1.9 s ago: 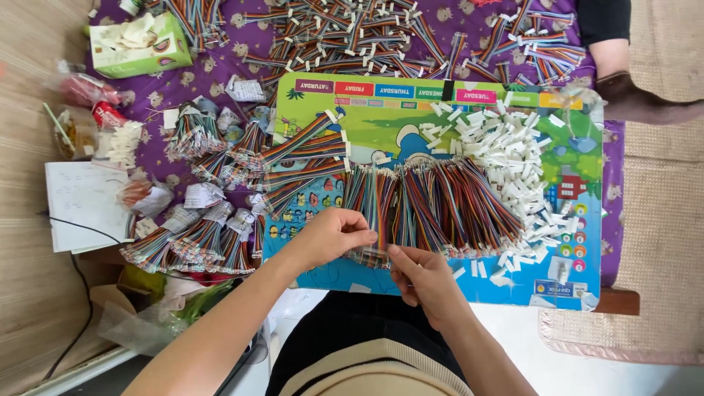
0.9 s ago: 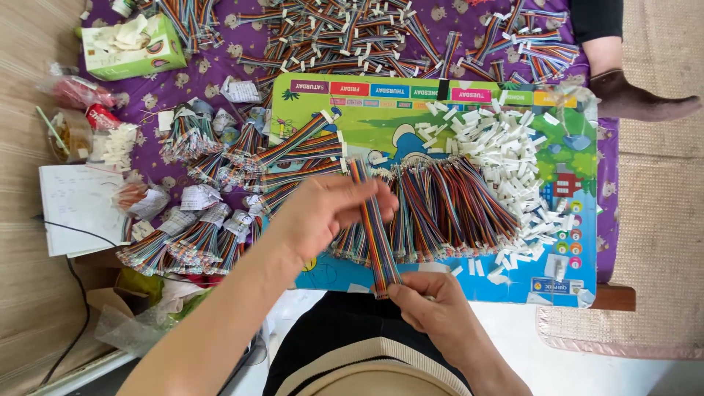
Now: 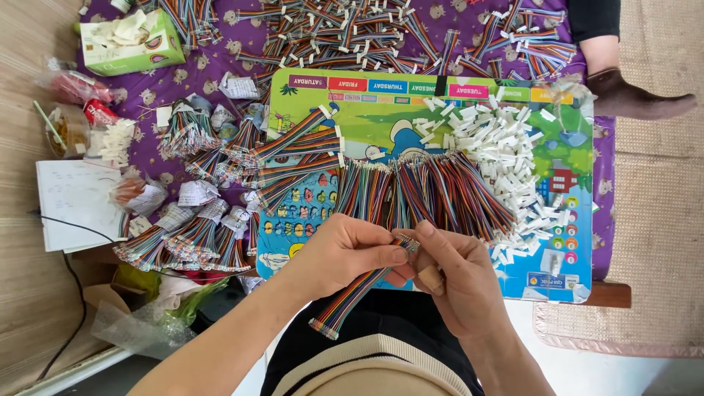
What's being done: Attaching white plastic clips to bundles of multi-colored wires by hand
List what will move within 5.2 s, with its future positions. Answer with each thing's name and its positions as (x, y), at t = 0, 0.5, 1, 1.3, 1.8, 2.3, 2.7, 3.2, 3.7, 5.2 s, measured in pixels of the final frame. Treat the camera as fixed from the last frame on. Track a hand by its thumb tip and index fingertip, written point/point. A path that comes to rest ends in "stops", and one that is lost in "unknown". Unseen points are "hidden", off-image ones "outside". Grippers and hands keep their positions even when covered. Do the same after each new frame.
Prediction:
multi-colored wire bundle: (357, 288) (357, 297) (351, 291) (348, 287) (353, 300) (358, 296) (336, 288) (333, 285) (329, 283) (324, 272)
white plastic clip: hidden hidden hidden (420, 247) (412, 260) (403, 274) (409, 280) (404, 282) (399, 278) (393, 267)
left hand: (406, 257)/(409, 267) (404, 264)/(405, 275) (398, 254)/(400, 261) (391, 267)/(393, 276) (397, 282)/(401, 292) (405, 292)/(410, 298) (395, 290)/(389, 302) (389, 287)/(383, 298) (387, 288)/(370, 295) (382, 271)/(357, 282)
right hand: (424, 226)/(394, 239) (418, 234)/(419, 282) (423, 231)/(394, 235) (416, 260)/(408, 224) (408, 277)/(398, 261) (411, 284)/(397, 274) (414, 279)/(402, 270) (412, 282)/(397, 269) (405, 282)/(397, 271) (393, 273)/(394, 266)

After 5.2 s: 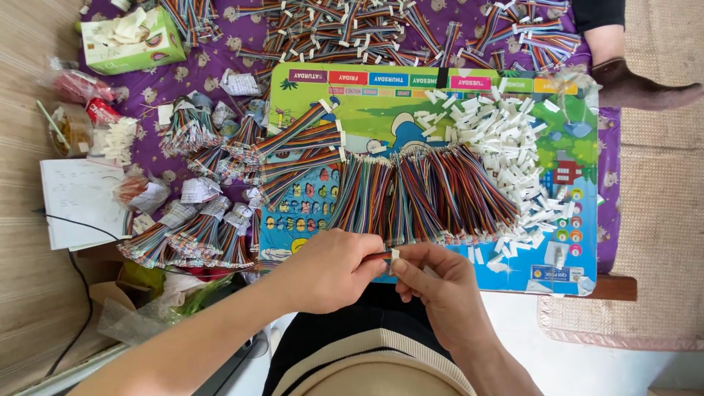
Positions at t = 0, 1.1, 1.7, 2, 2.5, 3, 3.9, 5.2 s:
multi-colored wire bundle: (324, 262) (301, 165) stops
multi-colored wire bundle: hidden (377, 211) (385, 195) (377, 210) (359, 216) (356, 279) stops
white plastic clip: (395, 259) (342, 155) stops
left hand: (384, 263)/(359, 273) (373, 234)/(356, 248) (396, 256)/(410, 241) (387, 226)/(402, 222) (346, 151)/(364, 147) (407, 248)/(410, 260) (397, 248)/(398, 257) (388, 256)/(399, 256)
right hand: (395, 264)/(396, 258) (386, 246)/(383, 259) (390, 261)/(394, 284) (388, 262)/(369, 268) (368, 282)/(344, 280) (417, 224)/(420, 255) (414, 227)/(396, 227) (402, 252)/(385, 236)

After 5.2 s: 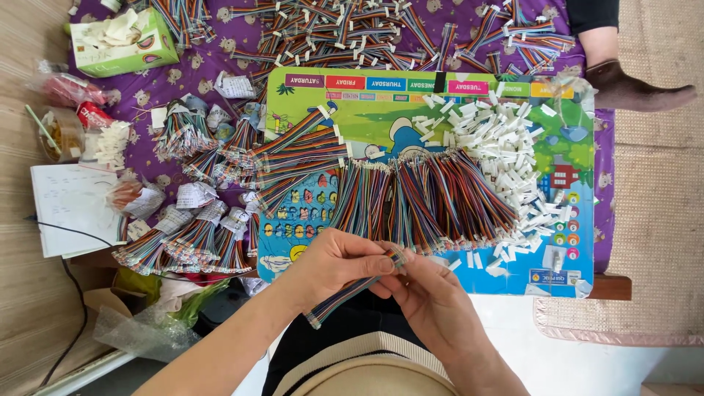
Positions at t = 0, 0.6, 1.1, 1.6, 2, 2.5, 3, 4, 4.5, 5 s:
multi-colored wire bundle: (352, 289) (360, 301) (338, 296) (335, 296) (337, 294) (337, 299) (337, 299) (332, 294) stops
white plastic clip: hidden (396, 280) (409, 285) (404, 284) (405, 284) (403, 295) (402, 288) (395, 280) stops
left hand: (390, 268)/(401, 267) (398, 305)/(404, 310) (394, 294)/(389, 306) (393, 297)/(383, 306) (396, 297)/(387, 302) (393, 304)/(383, 311) (394, 302)/(380, 311) (387, 297)/(375, 307) (386, 293)/(374, 303) (384, 293)/(373, 301)
right hand: (403, 261)/(386, 245) (401, 286)/(393, 281) (416, 290)/(404, 279) (411, 285)/(400, 276) (412, 290)/(404, 278) (410, 299)/(400, 288) (408, 292)/(402, 281) (401, 282)/(393, 274) stops

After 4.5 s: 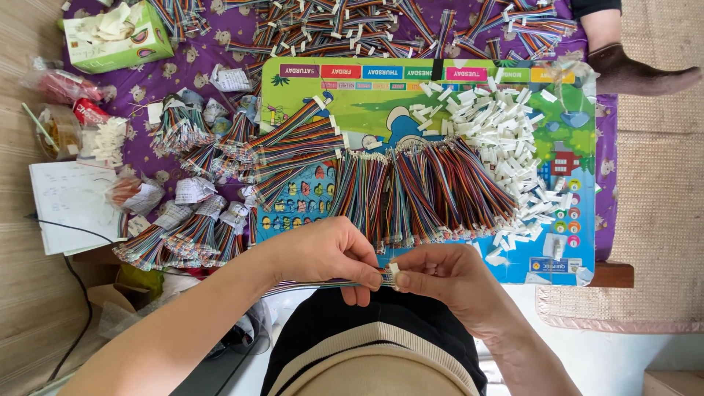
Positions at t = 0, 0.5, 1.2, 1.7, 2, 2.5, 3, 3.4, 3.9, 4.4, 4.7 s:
multi-colored wire bundle: (328, 284) (327, 283) (332, 287) (331, 295) (336, 291) (328, 274) (330, 275) (335, 279) (335, 276) (337, 272) (337, 269)
white plastic clip: (394, 274) (393, 271) (397, 270) (398, 269) (394, 271) (396, 259) (395, 257) (403, 258) stops
left hand: (383, 284)/(372, 293) (381, 283)/(370, 291) (389, 283)/(376, 298) (393, 279)/(391, 294) (386, 279)/(376, 299) (381, 268)/(363, 291) (383, 253)/(371, 266) (372, 253)/(377, 266) (372, 252)/(369, 270) (385, 253)/(385, 266) (386, 257)/(368, 262)
right hand: (395, 280)/(391, 268) (395, 276)/(389, 266) (398, 277)/(397, 268) (399, 275)/(397, 268) (393, 277)/(388, 271) (396, 265)/(395, 253) (398, 261)/(396, 251) (405, 259)/(401, 249) stops

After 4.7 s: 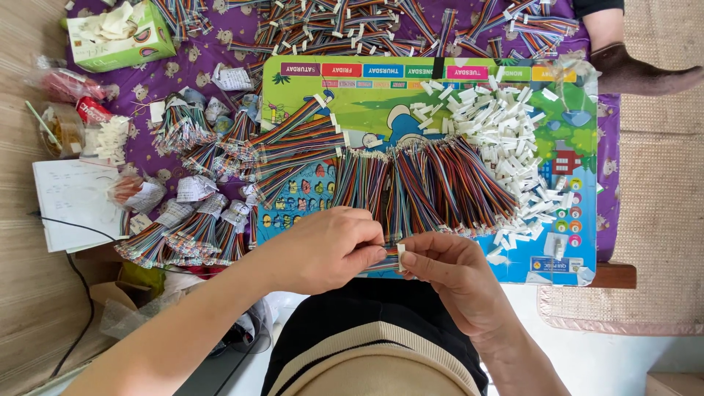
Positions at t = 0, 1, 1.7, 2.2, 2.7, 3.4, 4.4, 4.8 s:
multi-colored wire bundle: (336, 265) (327, 255) (308, 155) hidden hidden hidden hidden hidden
multi-colored wire bundle: hidden hidden hidden hidden hidden hidden (329, 175) (390, 169)
white plastic clip: (400, 256) (394, 254) (351, 138) hidden hidden hidden hidden hidden
handful of white plastic clips: hidden hidden (528, 229) (557, 226) (545, 201) hidden (513, 200) (413, 252)
left hand: (384, 253)/(367, 258) (380, 254)/(369, 258) (350, 173)/(347, 145) (334, 187)/(331, 159) (339, 203)/(335, 184) (325, 225)/(323, 219) (305, 183)/(306, 160) (388, 233)/(391, 219)
right hand: (404, 258)/(400, 248) (396, 260)/(396, 251) (466, 247)/(539, 224) (532, 221)/(603, 212) (528, 191)/(536, 183) (568, 173)/(559, 200) (530, 177)/(538, 153) (399, 212)/(392, 231)

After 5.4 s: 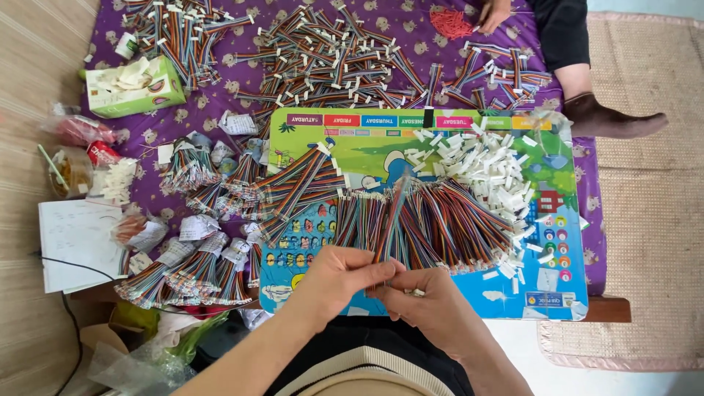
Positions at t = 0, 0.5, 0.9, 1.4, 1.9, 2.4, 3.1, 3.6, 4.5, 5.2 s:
multi-colored wire bundle: (391, 225) (342, 279) (339, 317) (337, 324) (341, 310) (344, 302) (322, 292) (319, 288) (323, 285) (324, 283)
white plastic clip: hidden hidden hidden hidden (407, 268) (401, 275) (394, 284) (391, 283) (387, 275) (383, 277)
handful of white plastic clips: (416, 293) (442, 285) (438, 269) (438, 280) (429, 286) (421, 299) (440, 283) (431, 278) (427, 280) (419, 281)
left hand: (396, 270)/(402, 270) (384, 232)/(386, 242) (394, 275)/(394, 287) (393, 280)/(397, 290) (388, 290)/(388, 306) (389, 274)/(398, 282) (377, 292)/(368, 305) (373, 292)/(360, 300) (380, 286)/(367, 301) (372, 289)/(359, 306)
right hand: (373, 288)/(383, 317) (403, 273)/(388, 285) (394, 251)/(385, 262) (393, 259)/(381, 262) (418, 263)/(410, 257) (401, 264)/(386, 270) (401, 287)/(390, 274) (396, 284)/(389, 276) (388, 275)/(388, 274) (380, 284)/(384, 283)

